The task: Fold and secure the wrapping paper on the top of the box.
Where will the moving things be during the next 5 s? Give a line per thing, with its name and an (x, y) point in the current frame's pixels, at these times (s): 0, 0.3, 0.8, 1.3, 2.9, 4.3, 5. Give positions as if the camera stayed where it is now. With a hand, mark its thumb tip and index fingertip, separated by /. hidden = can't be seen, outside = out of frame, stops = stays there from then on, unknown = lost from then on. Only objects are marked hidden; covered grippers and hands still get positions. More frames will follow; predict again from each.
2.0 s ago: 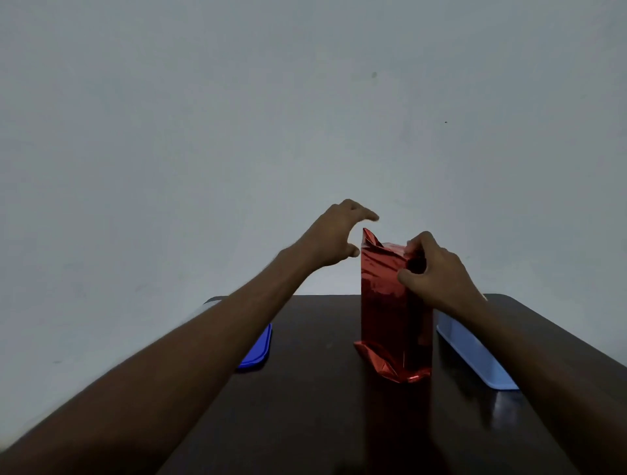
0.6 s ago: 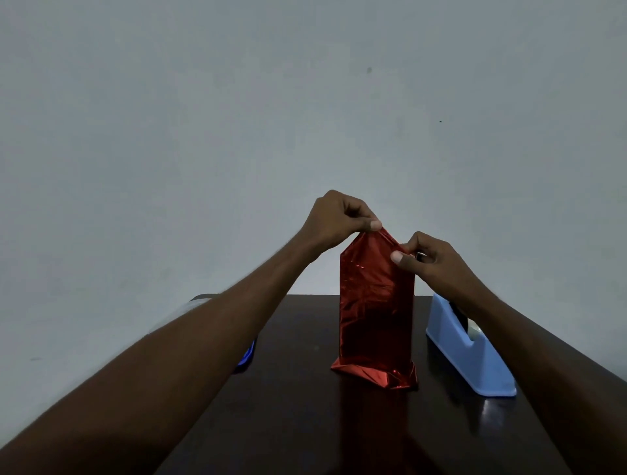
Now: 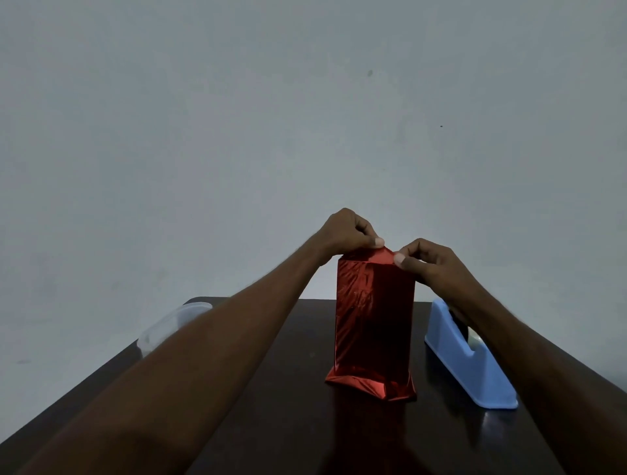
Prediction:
box wrapped in red foil paper: (373, 323) (374, 326) (374, 326) (373, 328) (389, 320) stops
left hand: (381, 244)/(376, 247) (380, 254)/(374, 254) (376, 255)/(374, 252) (374, 261)/(377, 259) (388, 278)/(383, 252) (387, 285)/(376, 246) (386, 284)/(381, 248)
right hand: (395, 257)/(397, 262) (398, 260)/(392, 256) (401, 262)/(384, 261) (403, 263)/(385, 262) (497, 354)/(499, 370) (389, 242)/(395, 243) (380, 254)/(391, 250)

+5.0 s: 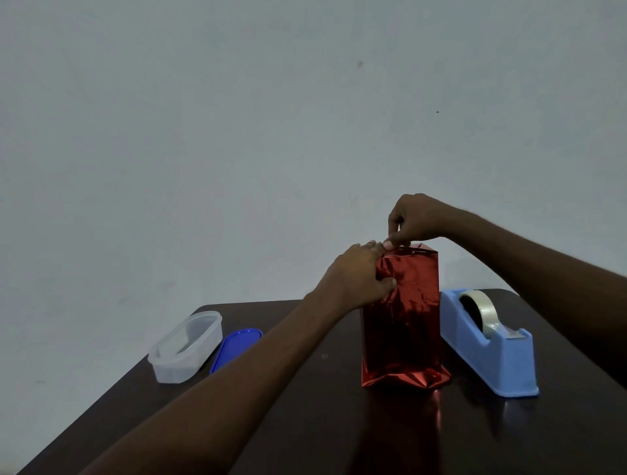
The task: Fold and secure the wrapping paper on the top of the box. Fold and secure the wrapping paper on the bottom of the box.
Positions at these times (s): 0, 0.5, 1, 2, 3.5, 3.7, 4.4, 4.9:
box wrapped in red foil paper: (402, 317) (402, 317) (401, 319) (403, 316) (349, 306) (355, 311) (365, 313) (363, 312)
left hand: (393, 278)/(386, 241) (397, 279)/(382, 249) (396, 236)/(371, 246) (371, 245)/(378, 251) (360, 255)/(355, 214) (388, 239)/(343, 239) (396, 240)/(382, 241) (391, 260)/(365, 248)
right hand: (384, 247)/(396, 243) (405, 234)/(415, 250) (402, 247)/(406, 261) (402, 244)/(407, 261) (359, 331)/(380, 300) (369, 335)/(387, 308) (382, 302)/(389, 277) (385, 296)/(387, 272)

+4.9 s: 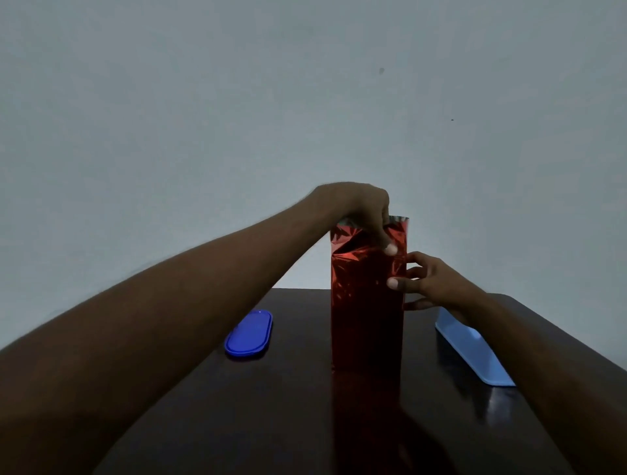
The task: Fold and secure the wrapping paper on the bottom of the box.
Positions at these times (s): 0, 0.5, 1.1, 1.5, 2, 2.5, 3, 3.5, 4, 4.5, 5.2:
left hand: (396, 251)/(373, 240) (347, 228)/(356, 220) (345, 243)/(336, 234) (350, 258)/(346, 243) (354, 245)/(344, 236) (352, 240)/(339, 235) (400, 230)/(379, 227) (316, 214)/(320, 213) (338, 244)/(343, 244) (341, 244)/(346, 245) (352, 247)/(356, 245)
right hand: (389, 285)/(392, 264) (388, 287)/(392, 266) (385, 287)/(388, 263) (386, 289)/(389, 266) (385, 288)/(387, 263) (386, 288)/(388, 264) (387, 289)/(390, 263) (391, 289)/(392, 265) (388, 285)/(391, 259) (379, 252)/(382, 244) (372, 267)/(375, 263)

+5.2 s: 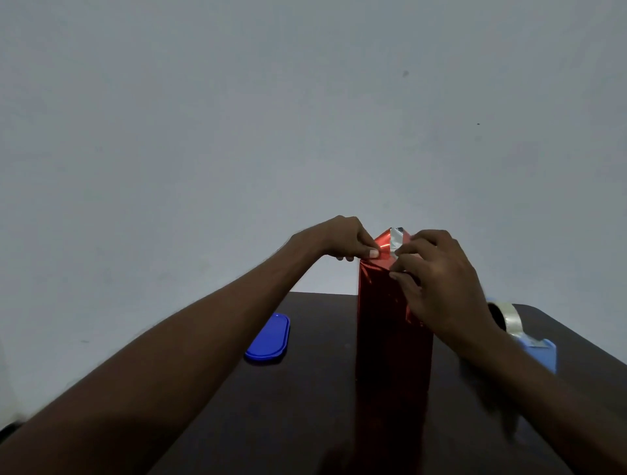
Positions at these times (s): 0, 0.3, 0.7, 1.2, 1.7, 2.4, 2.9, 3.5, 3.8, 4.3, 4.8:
box wrapped in red foil paper: (393, 315) (393, 317) (393, 318) (407, 317) (418, 313) stops
left hand: (376, 253)/(380, 251) (383, 247)/(373, 255) (388, 255)/(383, 255) (400, 257)/(394, 257) (413, 256)/(405, 256) stops
right hand: (400, 274)/(403, 270) (400, 277)/(402, 272) (398, 281)/(401, 273) (486, 273)/(490, 292) (549, 334)/(548, 333) (544, 340)/(544, 336) (545, 326)/(553, 339) (542, 378)/(550, 385) (533, 338)/(533, 340) (419, 235)/(428, 236) (421, 244)/(430, 244)

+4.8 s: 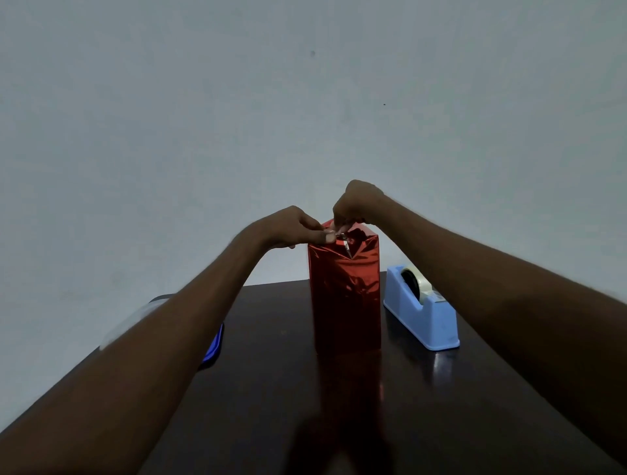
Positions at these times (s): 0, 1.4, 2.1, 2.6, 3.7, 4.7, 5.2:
box wrapped in red foil paper: (346, 291) (345, 290) (346, 289) (346, 286) (349, 278) (347, 282) (347, 284)
left hand: (333, 235)/(329, 236) (334, 236)/(332, 237) (334, 235)/(332, 236) (334, 234)/(331, 234) (326, 240)/(332, 224) (312, 218)/(317, 210) (309, 234)/(310, 233)
right hand: (339, 223)/(346, 223) (336, 239)/(352, 247) (344, 238)/(357, 244) (359, 213)/(371, 229) (365, 248)/(358, 234) (373, 243)/(360, 241) (376, 235)/(361, 243)

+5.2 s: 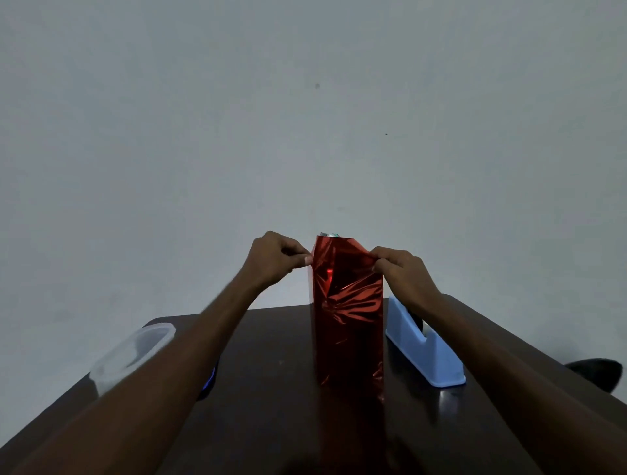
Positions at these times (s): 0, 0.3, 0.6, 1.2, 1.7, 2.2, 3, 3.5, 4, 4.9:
box wrapped in red foil paper: (348, 313) (348, 313) (349, 315) (348, 316) (348, 319) (353, 315) (358, 316) (356, 317) (356, 315) (361, 316)
left hand: (309, 260)/(310, 259) (320, 258)/(319, 257) (322, 262)/(321, 258) (321, 262)/(327, 257) (338, 263)/(339, 257) (342, 265)/(343, 260) (345, 264)/(346, 259) stops
right hand: (378, 264)/(362, 271) (370, 258)/(358, 262) (350, 260)/(344, 257) (357, 275)/(354, 274) (361, 289)/(356, 286) (419, 281)/(425, 297) (437, 317)/(437, 324) (442, 319)/(447, 335) (450, 343)/(459, 350) (435, 306)/(435, 309)

